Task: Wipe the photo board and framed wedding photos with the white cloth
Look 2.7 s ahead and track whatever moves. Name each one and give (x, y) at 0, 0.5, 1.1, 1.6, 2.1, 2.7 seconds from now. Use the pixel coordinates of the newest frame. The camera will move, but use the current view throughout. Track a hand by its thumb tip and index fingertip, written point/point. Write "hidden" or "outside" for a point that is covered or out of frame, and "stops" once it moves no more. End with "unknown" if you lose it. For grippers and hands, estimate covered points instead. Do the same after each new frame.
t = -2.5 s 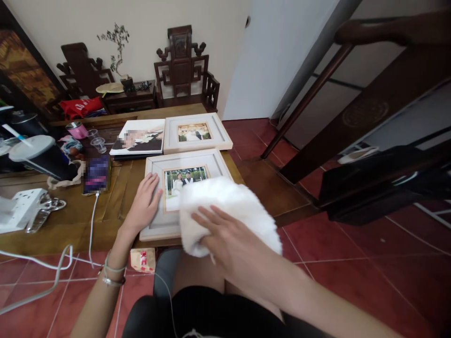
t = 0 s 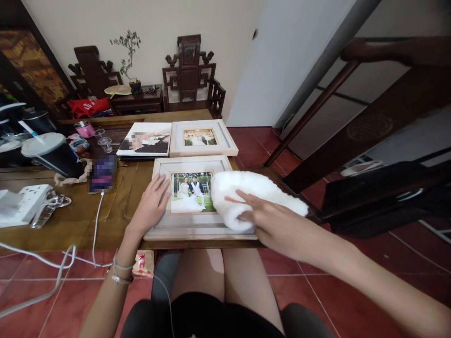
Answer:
white fluffy cloth: (250, 198) (230, 170) (226, 150) (236, 210) (216, 163) (211, 189)
right hand: (261, 220)/(241, 226) (220, 194)/(210, 190) (224, 174)/(207, 171) (227, 237)/(214, 241) (207, 186)/(197, 179) (207, 212)/(189, 207)

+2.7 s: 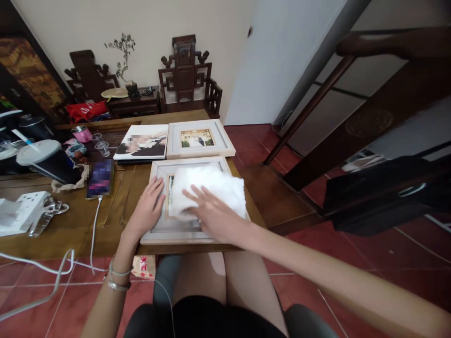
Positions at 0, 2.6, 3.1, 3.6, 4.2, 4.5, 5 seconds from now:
white fluffy cloth: (208, 192) (255, 209) (204, 154) (229, 158) (239, 179) (217, 156) (226, 210)
right hand: (205, 215)/(187, 211) (264, 231)/(254, 246) (194, 175)/(180, 173) (222, 173)/(212, 175) (232, 193)/(216, 193) (218, 175)/(201, 172) (219, 239)/(206, 239)

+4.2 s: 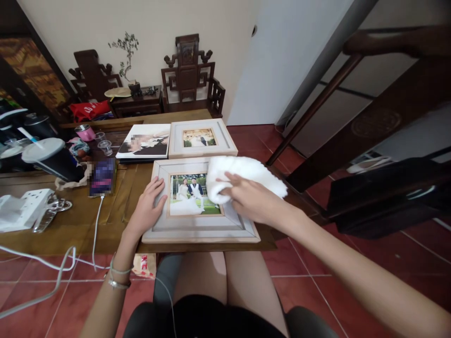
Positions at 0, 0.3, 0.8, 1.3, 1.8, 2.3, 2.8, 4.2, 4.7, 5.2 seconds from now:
white fluffy cloth: (242, 179) (220, 155) (228, 210) (214, 163) (216, 217) (194, 165) (200, 211) (260, 213) (234, 180) (217, 159)
right hand: (234, 193)/(217, 193) (221, 175)/(203, 172) (220, 239)/(207, 238) (201, 185)/(192, 177) (214, 248)/(194, 252) (182, 189)/(173, 184) (197, 235)/(181, 235) (246, 239)/(228, 237) unknown

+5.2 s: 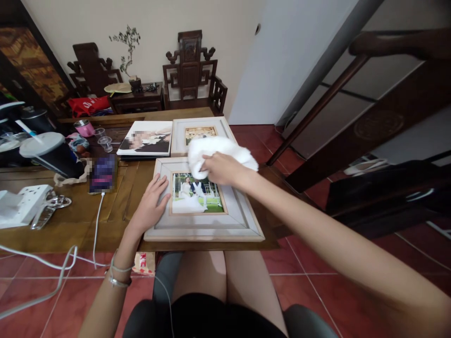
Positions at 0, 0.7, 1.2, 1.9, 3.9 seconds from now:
white fluffy cloth: (220, 157) (248, 197) (227, 184) (211, 161) hidden
left hand: (170, 194)/(172, 180) (171, 194)/(171, 179) (171, 194)/(172, 179) (171, 194)/(173, 180) (169, 189)/(167, 169)
right hand: (220, 172)/(209, 174) (263, 204)/(229, 206) (218, 210)/(204, 206) (198, 183)/(189, 177) unknown

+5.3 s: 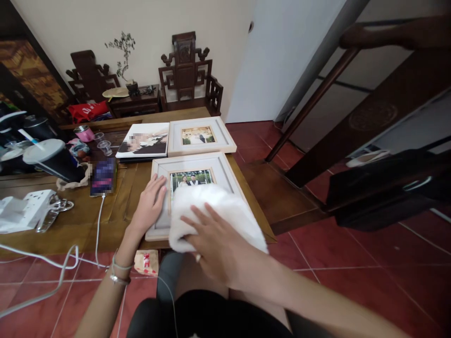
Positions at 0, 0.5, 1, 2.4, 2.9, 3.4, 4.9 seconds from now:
white fluffy cloth: (214, 218) (226, 213) (241, 207) (250, 204) hidden hidden (237, 172)

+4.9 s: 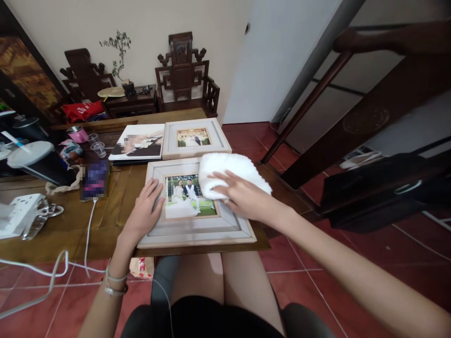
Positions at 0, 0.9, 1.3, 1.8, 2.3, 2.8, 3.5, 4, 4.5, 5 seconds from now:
white fluffy cloth: (231, 177) (235, 190) (229, 175) (234, 199) (226, 178) (233, 190) (235, 224) (214, 170) (213, 189) (211, 212)
right hand: (227, 195)/(212, 193) (223, 201)/(211, 195) (221, 196)/(209, 192) (225, 223)/(218, 223) (210, 195)/(206, 192) (227, 212)/(212, 210) (234, 255)/(206, 246) (212, 191)/(192, 185) unknown

